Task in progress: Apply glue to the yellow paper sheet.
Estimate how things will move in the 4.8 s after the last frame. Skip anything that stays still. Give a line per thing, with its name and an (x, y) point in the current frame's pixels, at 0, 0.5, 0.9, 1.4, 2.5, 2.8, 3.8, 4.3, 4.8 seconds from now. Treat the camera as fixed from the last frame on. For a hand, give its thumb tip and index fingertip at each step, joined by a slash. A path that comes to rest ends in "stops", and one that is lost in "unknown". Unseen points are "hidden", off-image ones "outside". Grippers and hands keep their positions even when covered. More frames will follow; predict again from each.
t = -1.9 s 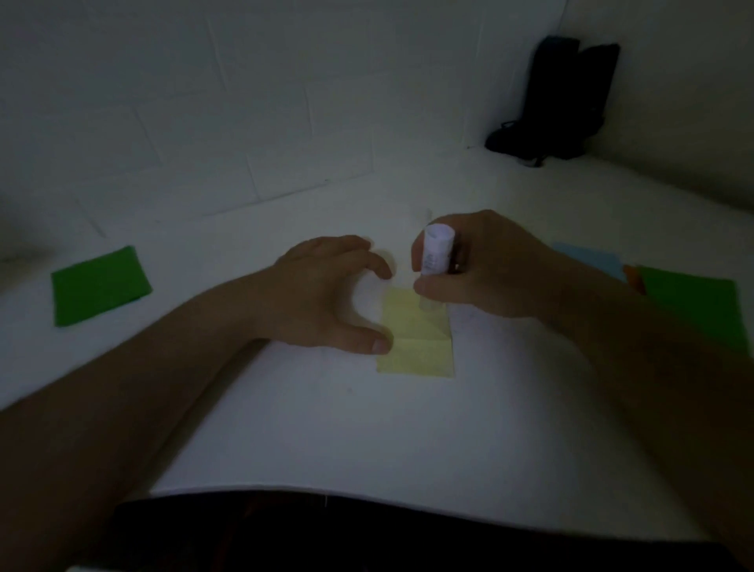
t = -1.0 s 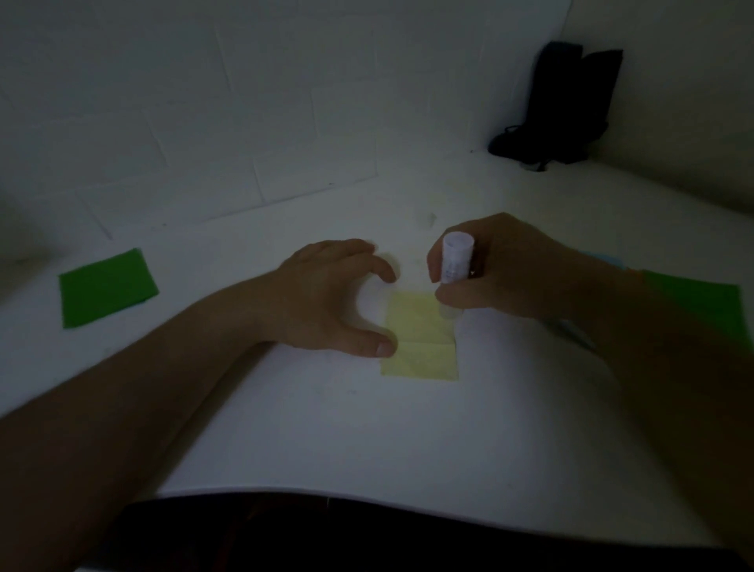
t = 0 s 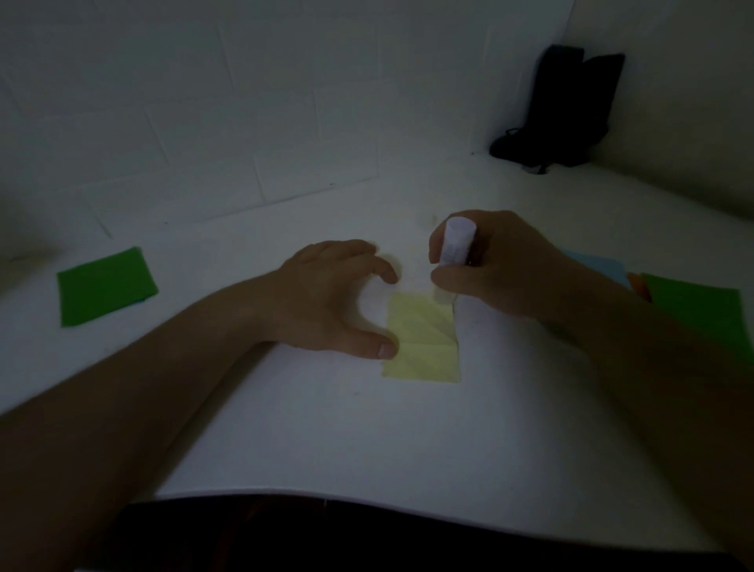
white glue stick: (452, 258) (449, 267) (449, 243) (405, 247) (397, 274) (407, 279) (465, 278) (442, 283) (438, 271)
left hand: (390, 353)/(397, 279) (390, 351)/(396, 278) (390, 352)/(399, 277) (392, 348)/(390, 266) (391, 350)/(393, 283) (390, 352)/(393, 280) (389, 354)/(391, 266) stops
right hand: (428, 273)/(443, 272) (422, 289)/(429, 282) (420, 262)/(434, 263) (377, 254)/(400, 260) (377, 285)/(388, 280) (381, 297)/(397, 291) (440, 294)/(449, 294) (425, 300)/(424, 302) (420, 289)/(418, 282)

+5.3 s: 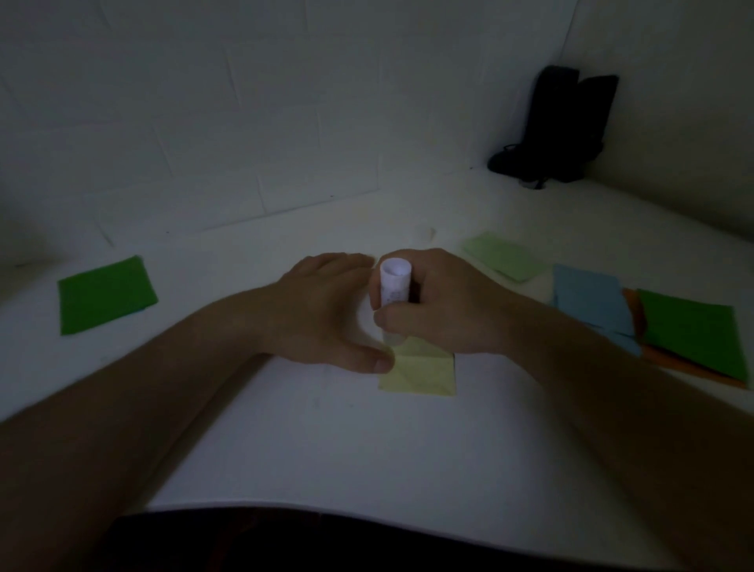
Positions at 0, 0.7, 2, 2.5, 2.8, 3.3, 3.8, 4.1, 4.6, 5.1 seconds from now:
white glue stick: (395, 298) (391, 294) (448, 281) (456, 305) (421, 303) (412, 298) (404, 305) (454, 311) (416, 311) (414, 312)
left hand: (390, 361)/(393, 298) (389, 360)/(397, 298) (389, 361)/(386, 279) (386, 376)/(387, 278) (387, 373)/(393, 284) (386, 369)/(393, 287) (386, 373)/(395, 294) (387, 377)/(386, 279) (387, 374)/(395, 285) (385, 376)/(395, 286)
right hand: (380, 314)/(383, 304) (375, 309)/(381, 301) (425, 293)/(438, 298) (431, 317)/(443, 321) (402, 315)/(415, 312) (391, 304)/(402, 305) (383, 317)/(390, 313) (427, 328)/(424, 325) (397, 324)/(401, 319) (397, 319)/(414, 321)

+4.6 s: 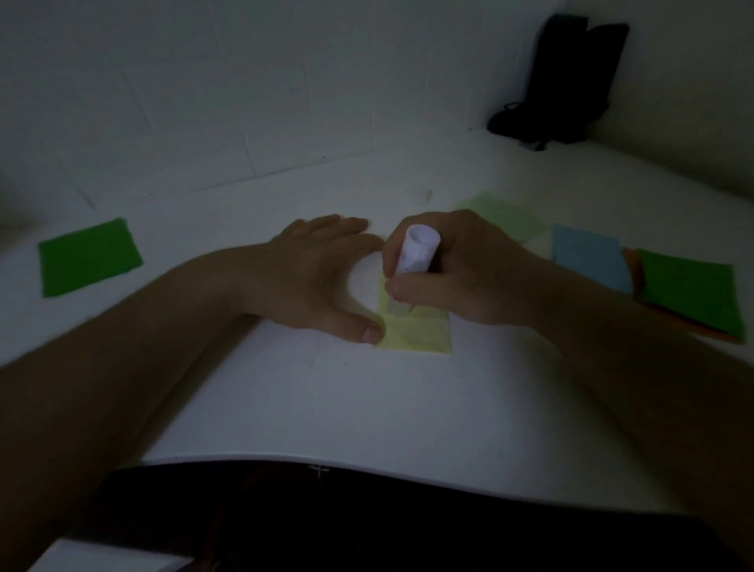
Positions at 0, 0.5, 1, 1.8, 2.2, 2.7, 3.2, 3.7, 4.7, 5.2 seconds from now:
white glue stick: (411, 268) (409, 269) (403, 261) (431, 275) (444, 248) (442, 253) (442, 283) (401, 286) (388, 271) (400, 267)
left hand: (381, 332)/(390, 246) (379, 333)/(390, 247) (375, 337)/(391, 252) (377, 338)/(382, 240) (379, 312)/(382, 239) (362, 308)/(386, 247) (362, 284)/(382, 251) (367, 262)/(372, 258) (359, 252)/(367, 265) (361, 253)/(372, 256)
right hand: (392, 281)/(395, 277) (391, 276)/(409, 279) (382, 270)/(396, 269) (407, 290)/(421, 285) (416, 263)/(427, 262) (414, 268)/(426, 267) (417, 303)/(423, 299) (376, 295)/(384, 294) (367, 280)/(387, 277) (374, 279)/(388, 277)

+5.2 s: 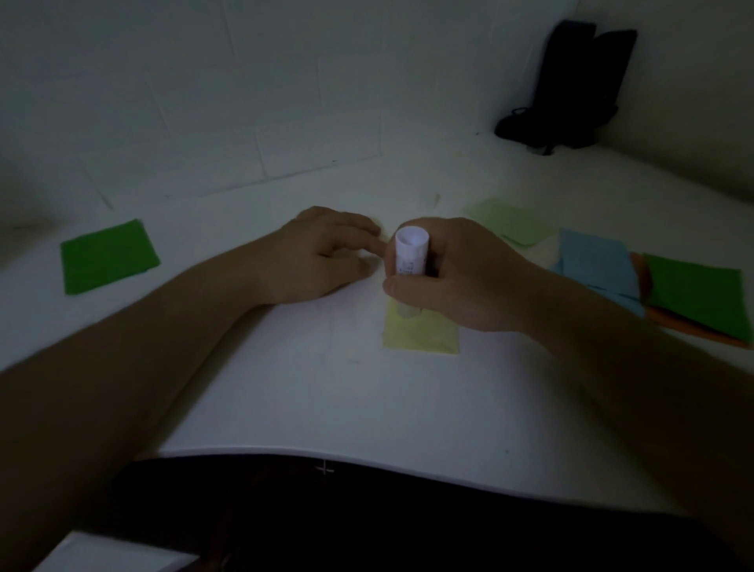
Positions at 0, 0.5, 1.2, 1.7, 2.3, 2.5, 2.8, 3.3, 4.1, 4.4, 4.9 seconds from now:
white glue stick: (410, 269) (444, 266) (454, 288) (441, 283) (447, 283) (453, 300) (458, 258) (425, 253) (390, 292) (409, 269) (433, 287)
right hand: (385, 280)/(398, 279) (423, 277)/(436, 279) (429, 307)/(427, 301) (421, 300)/(421, 299) (425, 298)/(430, 299) (428, 324)/(427, 321) (437, 282)/(439, 280) (403, 270)/(415, 275) (371, 308)/(375, 304) (387, 282)/(392, 284) (412, 310)/(412, 306)

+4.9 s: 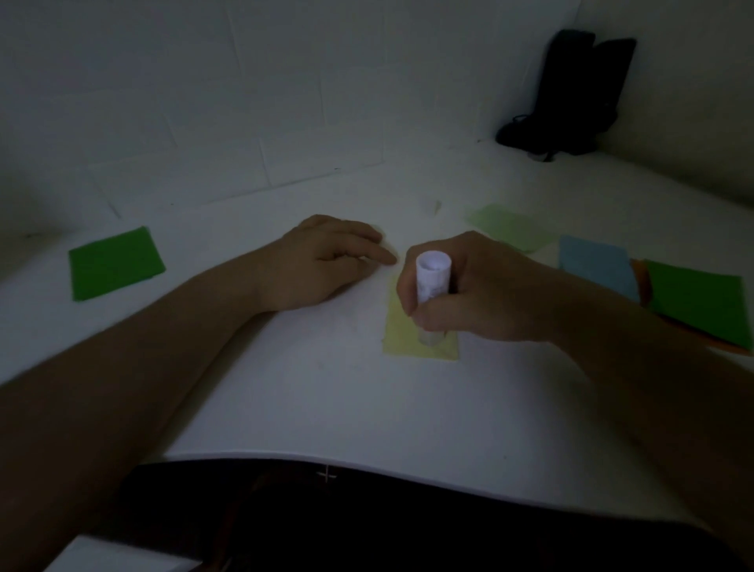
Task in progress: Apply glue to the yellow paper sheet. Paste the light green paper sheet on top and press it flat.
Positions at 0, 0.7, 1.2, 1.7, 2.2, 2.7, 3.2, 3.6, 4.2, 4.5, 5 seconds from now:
white glue stick: (432, 294) (463, 302) (416, 276) (410, 245) (460, 172) (432, 181) (381, 188) (381, 195) (392, 181) stops
light green paper sheet: (511, 228) (511, 228) (511, 228) (511, 228) (511, 228) (511, 228) (522, 213) (519, 226) (437, 191) (426, 212) (441, 245)
left hand: (367, 258)/(390, 254) (365, 259)/(392, 257) (369, 257)/(389, 256) (362, 222)/(346, 231) (376, 198)/(381, 226) (443, 160)/(446, 172) (405, 169)/(399, 169) (400, 189)/(391, 182) (404, 214)/(376, 198) (405, 226)/(412, 213) (405, 275)/(424, 198)
right hand: (411, 316)/(411, 313) (443, 328)/(438, 323) (399, 293)/(401, 296) (392, 252)/(395, 245) (441, 174)/(465, 163) (465, 154)/(441, 175) (515, 208)/(532, 205) (497, 246)/(517, 215) (412, 255)/(413, 219) (444, 237)/(459, 186) (445, 256)/(441, 200)

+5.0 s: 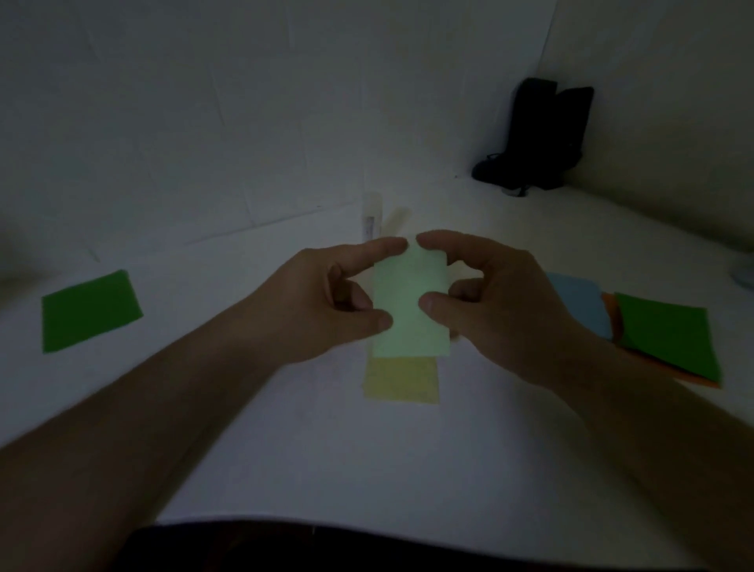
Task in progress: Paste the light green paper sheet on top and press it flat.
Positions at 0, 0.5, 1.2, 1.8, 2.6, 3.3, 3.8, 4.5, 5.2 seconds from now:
light green paper sheet: (411, 300) (405, 326) (400, 344) stops
left hand: (383, 317)/(400, 242) (387, 345)/(402, 313) (389, 370)/(405, 329) (385, 382)/(399, 335) (386, 386)/(398, 335) (388, 389)/(400, 343) stops
right hand: (422, 298)/(415, 245) (419, 353)/(401, 283) (411, 381)/(391, 303) (399, 377)/(387, 306) (395, 386)/(387, 316) (404, 390)/(392, 311) (399, 389)/(389, 319) (399, 389)/(389, 316) (400, 405)/(390, 312)

